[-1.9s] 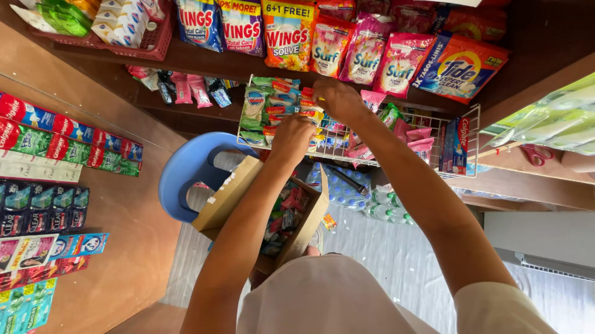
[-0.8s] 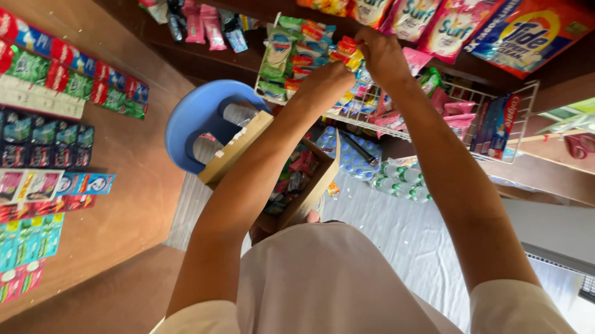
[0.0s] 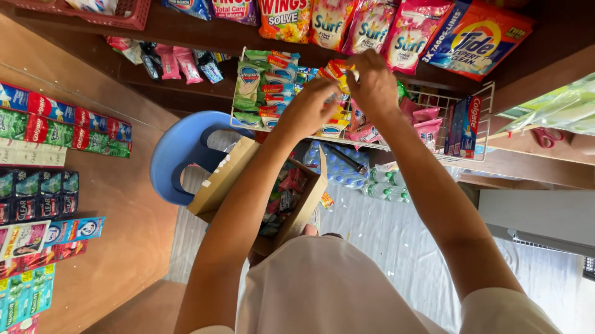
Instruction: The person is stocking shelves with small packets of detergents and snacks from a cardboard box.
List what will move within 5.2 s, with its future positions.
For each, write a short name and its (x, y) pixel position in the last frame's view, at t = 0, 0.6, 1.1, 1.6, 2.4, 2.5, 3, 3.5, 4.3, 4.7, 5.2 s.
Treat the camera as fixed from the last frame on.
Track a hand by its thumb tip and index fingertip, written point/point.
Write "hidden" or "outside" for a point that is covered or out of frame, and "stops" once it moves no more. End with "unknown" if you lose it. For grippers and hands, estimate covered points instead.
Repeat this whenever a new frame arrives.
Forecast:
bunch of yellow soap packets: (338, 85) (335, 97) (339, 99) (334, 105) (331, 102) (326, 104) (271, 103) (260, 92) stops
bunch of blue and red soap packets: (279, 87) (279, 87) (279, 87) (279, 87) (279, 87) (279, 87) (279, 87) (275, 84) (298, 90) (296, 95) (286, 102)
left hand: (337, 102)/(337, 93) (324, 88)/(324, 84) (335, 99)/(330, 86) (322, 126)/(325, 108) (329, 109)/(331, 92) (330, 107)/(332, 94) (277, 118)/(283, 105) (277, 108)/(280, 107) (297, 116)/(298, 115) (262, 94)/(256, 80) (259, 97)/(232, 61)
right hand: (348, 73)/(350, 60) (348, 74)/(353, 73) (350, 89)/(351, 78) (344, 121)/(336, 110) (340, 126)/(343, 121) (341, 121)/(345, 114) (318, 99)/(320, 88) (285, 72)/(285, 68) (320, 81)/(317, 78) (316, 106)/(315, 94) (309, 96)/(307, 90)

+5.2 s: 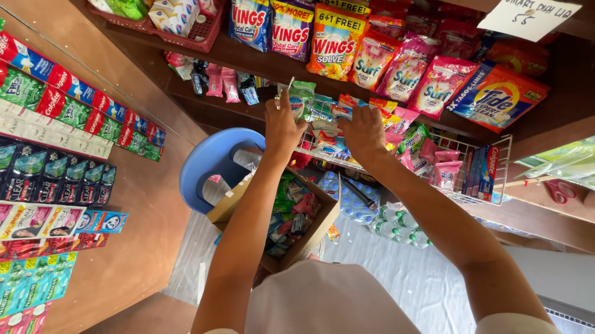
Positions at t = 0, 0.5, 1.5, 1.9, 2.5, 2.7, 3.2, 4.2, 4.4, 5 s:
pale green soap packet: (321, 110) (321, 110) (319, 111) (325, 91) (324, 96) (323, 95) (323, 96) hidden hidden hidden
left hand: (302, 122)/(284, 88) (303, 118)/(284, 81) (324, 124)/(311, 98) (326, 115)/(301, 86) (352, 152)/(328, 133) (341, 147)/(329, 136) (347, 146)/(330, 133) (231, 206)/(231, 204) (254, 212)/(249, 207) (264, 225)/(263, 219)
right hand: (346, 128)/(345, 122) (339, 129)/(337, 122) (333, 127)/(329, 114) (328, 104)/(327, 87) (330, 102)/(332, 84) (330, 102)/(332, 83) (322, 107)/(329, 81) (295, 218)/(295, 222) (289, 230)/(288, 224) (286, 240)/(286, 234)

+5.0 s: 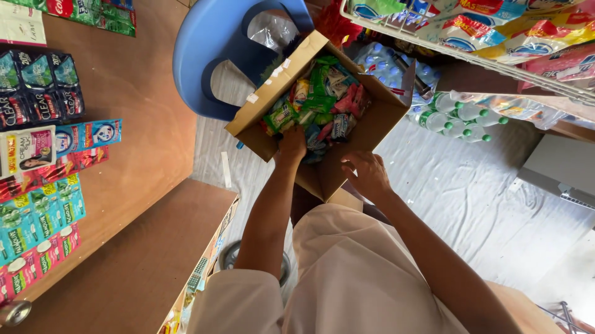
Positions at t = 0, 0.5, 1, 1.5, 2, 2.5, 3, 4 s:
bright lime green packet: hidden (314, 99) (310, 101) (287, 129) (199, 89) (193, 74) (264, 87) outside
left hand: (301, 135)/(299, 127) (327, 126)/(315, 116) (318, 120)/(312, 117) (267, 143)/(270, 127) (162, 93)/(181, 85) (154, 75)/(172, 78) (262, 111)/(254, 59) (158, 53)/(128, 18)
right hand: (345, 168)/(345, 161) (339, 167)/(338, 159) (346, 162)/(342, 155) (295, 134)/(297, 122) (194, 90)/(204, 77) (192, 78)/(211, 63) (271, 96)/(305, 52) outside

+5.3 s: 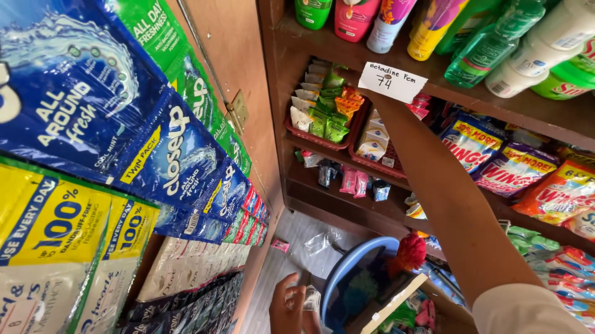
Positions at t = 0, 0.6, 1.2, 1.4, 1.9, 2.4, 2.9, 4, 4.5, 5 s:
bright lime green packet: (335, 78) (335, 73) (341, 82) (348, 89) hidden hidden hidden hidden hidden hidden
left hand: (304, 290)/(296, 276) (302, 289)/(294, 275) (314, 287)/(306, 271) (327, 278)/(320, 259) (394, 331)/(397, 311) (382, 314)/(392, 297) (392, 333)/(389, 324) (392, 310)/(386, 299) outside/(393, 323) (389, 285)/(376, 268)
right hand: (328, 80)/(342, 71) (332, 81)/(344, 60) (331, 94)/(350, 80) (354, 145)/(362, 120) outside outside outside outside outside outside

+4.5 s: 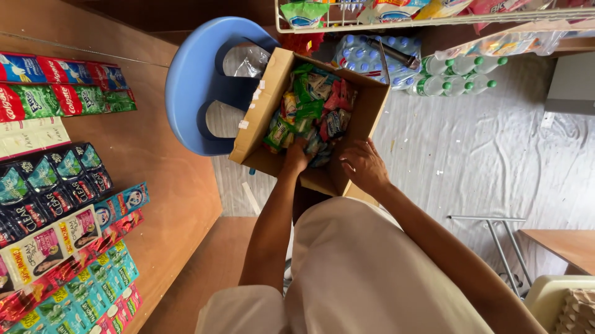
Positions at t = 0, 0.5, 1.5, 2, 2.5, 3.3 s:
pale green Safeguard soap packet: hidden hidden hidden hidden (294, 125) (325, 141)
left hand: (311, 154)/(306, 140) (300, 104)/(282, 93) (326, 146)/(324, 139) (296, 134)/(291, 117) (304, 132)/(297, 126) (304, 154)/(300, 142)
right hand: (345, 164)/(342, 158) (344, 165)/(342, 158) (342, 167)/(340, 163) (338, 171)/(337, 166) (337, 166)/(336, 160) (341, 134)/(334, 120)

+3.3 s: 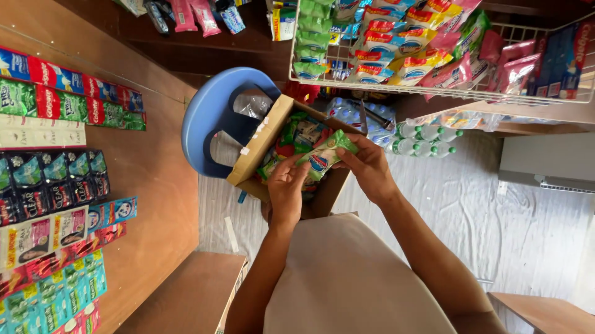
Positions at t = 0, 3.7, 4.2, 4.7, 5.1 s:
pale green Safeguard soap packet: (324, 156) (347, 10) stops
left hand: (306, 166)/(304, 156) (275, 153)/(274, 148) stops
right hand: (338, 151)/(333, 140) (350, 17)/outside (345, 16)/outside (345, 17)/outside (340, 21)/outside

